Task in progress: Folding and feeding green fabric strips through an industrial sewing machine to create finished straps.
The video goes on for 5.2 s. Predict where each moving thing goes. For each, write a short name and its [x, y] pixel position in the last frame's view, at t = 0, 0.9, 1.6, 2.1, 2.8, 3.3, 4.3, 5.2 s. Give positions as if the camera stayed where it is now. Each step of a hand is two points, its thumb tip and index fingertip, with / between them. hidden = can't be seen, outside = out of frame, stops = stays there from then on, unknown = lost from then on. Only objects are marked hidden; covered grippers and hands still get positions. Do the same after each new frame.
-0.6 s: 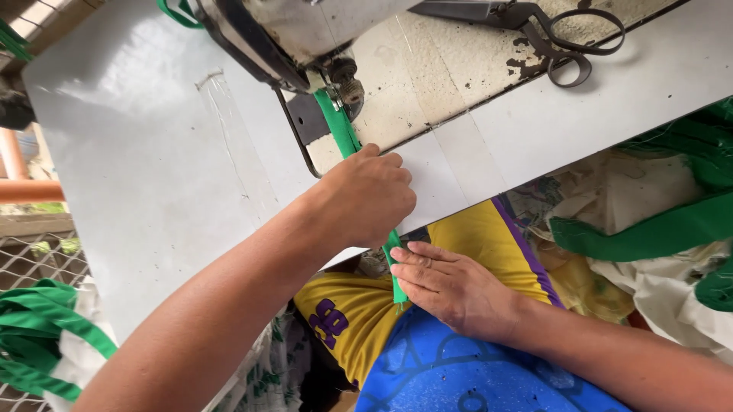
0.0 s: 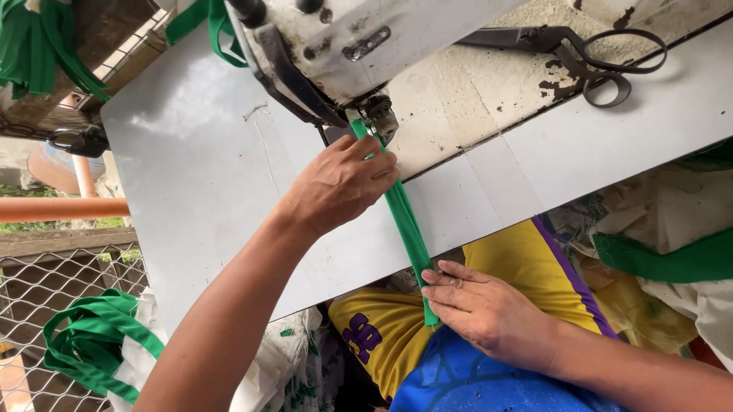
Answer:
folded green fabric strip: [402, 214] [397, 215] [406, 214] [398, 205] [384, 176] [371, 163] [351, 127] [347, 118]
left hand: [386, 169]/[386, 174] [385, 190]/[379, 171] [408, 218]/[396, 192] [397, 197]/[389, 171] [391, 185]/[377, 154] [404, 210]/[386, 190] [380, 171]/[367, 142] [383, 206]/[386, 196]
right hand: [440, 311]/[425, 299] [431, 316]/[417, 306] [450, 312]/[435, 304] [431, 287]/[418, 277] [423, 247]/[408, 244] [418, 242]/[409, 237] [389, 184]/[381, 184] [397, 208]/[392, 185]

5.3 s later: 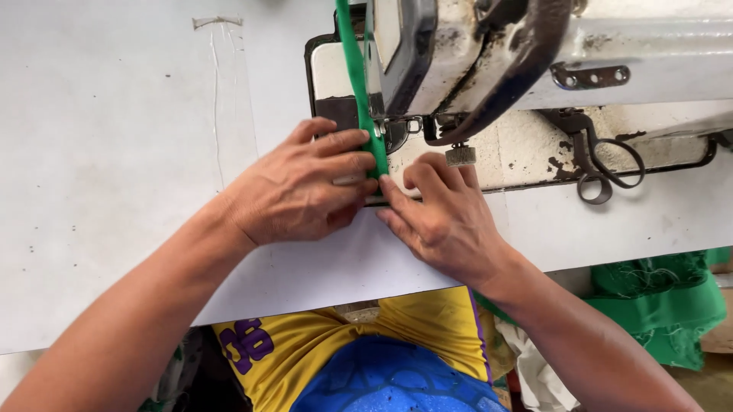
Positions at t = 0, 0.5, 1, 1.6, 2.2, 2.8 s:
folded green fabric strip: [357, 80] [352, 57] [349, 38] [344, 13] outside [385, 144]
left hand: [359, 202]/[371, 191] [356, 169]/[374, 159] [361, 165]/[373, 154] [382, 150]/[380, 145] [376, 142]/[375, 152] [378, 151]/[379, 148]
right hand: [380, 212]/[384, 180] [389, 188]/[388, 158] [386, 181]/[377, 149] [387, 176]/[385, 149] [391, 174]/[381, 148] [390, 175]/[390, 151]

